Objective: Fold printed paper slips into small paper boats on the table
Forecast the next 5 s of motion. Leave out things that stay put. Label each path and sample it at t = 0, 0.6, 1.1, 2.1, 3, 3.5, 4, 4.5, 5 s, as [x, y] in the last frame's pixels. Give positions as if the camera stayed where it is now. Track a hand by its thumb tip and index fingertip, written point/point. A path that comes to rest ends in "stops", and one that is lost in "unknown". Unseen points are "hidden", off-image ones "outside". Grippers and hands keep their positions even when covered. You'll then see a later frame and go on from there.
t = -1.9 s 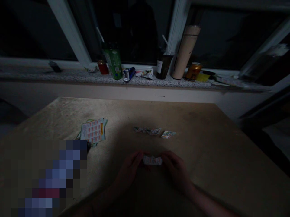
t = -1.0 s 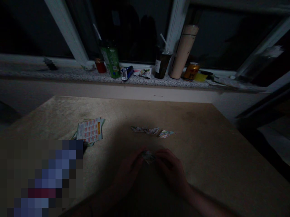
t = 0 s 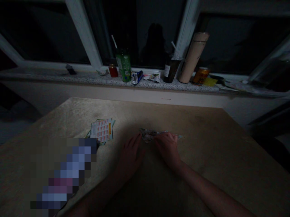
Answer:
printed paper slip with green border: [101, 130] [101, 130] [101, 130] [101, 130] [101, 130] [100, 133] [101, 135] [105, 137] [114, 148]
right hand: [156, 139]/[153, 140] [154, 138]/[153, 139] [155, 138]/[153, 137] [144, 161]/[138, 155] [127, 159]/[122, 157] [114, 147]/[107, 141] [111, 146]/[104, 139] [116, 148]/[110, 146] [129, 161]/[122, 158]

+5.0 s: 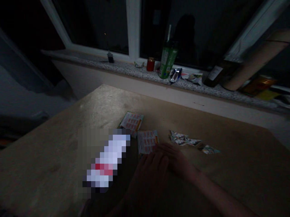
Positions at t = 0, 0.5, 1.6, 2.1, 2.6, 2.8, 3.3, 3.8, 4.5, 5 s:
small printed paper boat: [178, 140] [178, 140] [192, 147] hidden hidden hidden hidden [182, 141] stops
printed paper slip with green border: [148, 143] [168, 158] [189, 186] [191, 186] [193, 188] [193, 188] [192, 187] [195, 180] [192, 172] [189, 175]
small printed paper boat: [193, 142] [193, 142] [199, 141] [202, 140] [205, 142] stops
left hand: [164, 171]/[167, 162] [174, 189]/[179, 166] [169, 203]/[191, 189] [174, 204]/[193, 188] [174, 205]/[195, 189] [175, 207]/[195, 189] [172, 202]/[195, 189] [180, 199]/[197, 185] [185, 170]/[191, 160] [184, 174]/[184, 157]
right hand: [161, 160]/[153, 154] [182, 183]/[173, 175] [193, 158]/[190, 156] [182, 150]/[181, 151] [173, 141]/[172, 142] [173, 140]/[172, 141] [177, 144]/[177, 140] [204, 208]/[194, 175] [194, 176]/[191, 160] [188, 177]/[188, 162]

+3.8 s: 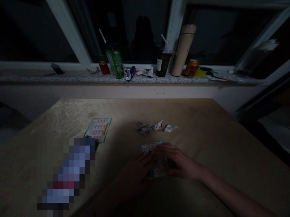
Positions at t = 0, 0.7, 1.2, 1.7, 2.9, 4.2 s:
left hand: [149, 180]/[160, 162] [150, 154]/[153, 144] [150, 158]/[150, 144] [149, 155]/[147, 149] [149, 151]/[149, 156] [147, 150]/[148, 153]
right hand: [163, 177]/[153, 155] [156, 156]/[152, 144] [154, 159]/[151, 147] [157, 160]/[156, 145] [159, 150]/[160, 159] [162, 147]/[162, 155]

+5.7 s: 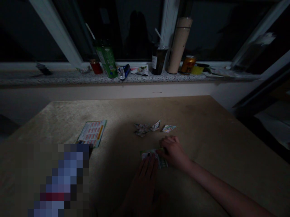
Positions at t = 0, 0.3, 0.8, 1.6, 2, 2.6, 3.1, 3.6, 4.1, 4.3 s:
right hand: [158, 149]/[162, 151] [161, 147]/[161, 150] [160, 146]/[160, 148] [170, 182]/[158, 164] [169, 186]/[159, 164] [166, 183]/[156, 164] [162, 186]/[153, 166] [162, 186]/[153, 167] [161, 183]/[152, 168] [163, 181]/[155, 166]

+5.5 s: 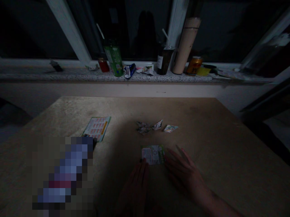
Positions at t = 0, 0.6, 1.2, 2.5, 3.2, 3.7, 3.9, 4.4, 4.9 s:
left hand: [157, 202]/[150, 165] [155, 173]/[151, 151] [149, 166]/[154, 150] [149, 186]/[158, 162] [149, 166]/[153, 160] [145, 176]/[155, 161] [144, 175]/[151, 155] [146, 180]/[154, 156] [154, 189]/[159, 159]
right hand: [171, 172]/[162, 164] [168, 180]/[159, 175] [164, 173]/[154, 156] [162, 173]/[155, 158] [162, 173]/[155, 161] [161, 159]/[157, 158] [159, 153]/[155, 152] [156, 146]/[153, 147] [156, 147]/[153, 146]

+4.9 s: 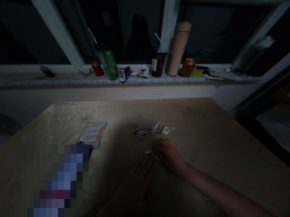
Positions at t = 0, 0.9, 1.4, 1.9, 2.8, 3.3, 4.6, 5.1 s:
left hand: [155, 195]/[159, 163] [155, 194]/[159, 161] [155, 192]/[160, 162] [147, 162]/[145, 147] [148, 166]/[151, 155] [157, 184]/[155, 158] [157, 189]/[156, 158] [158, 191]/[157, 159]
right hand: [155, 151]/[151, 150] [154, 150]/[153, 151] [155, 151]/[153, 151] [154, 151]/[152, 151] [154, 150]/[151, 151] [154, 150]/[151, 151] [154, 151]/[151, 152] [163, 165]/[155, 153]

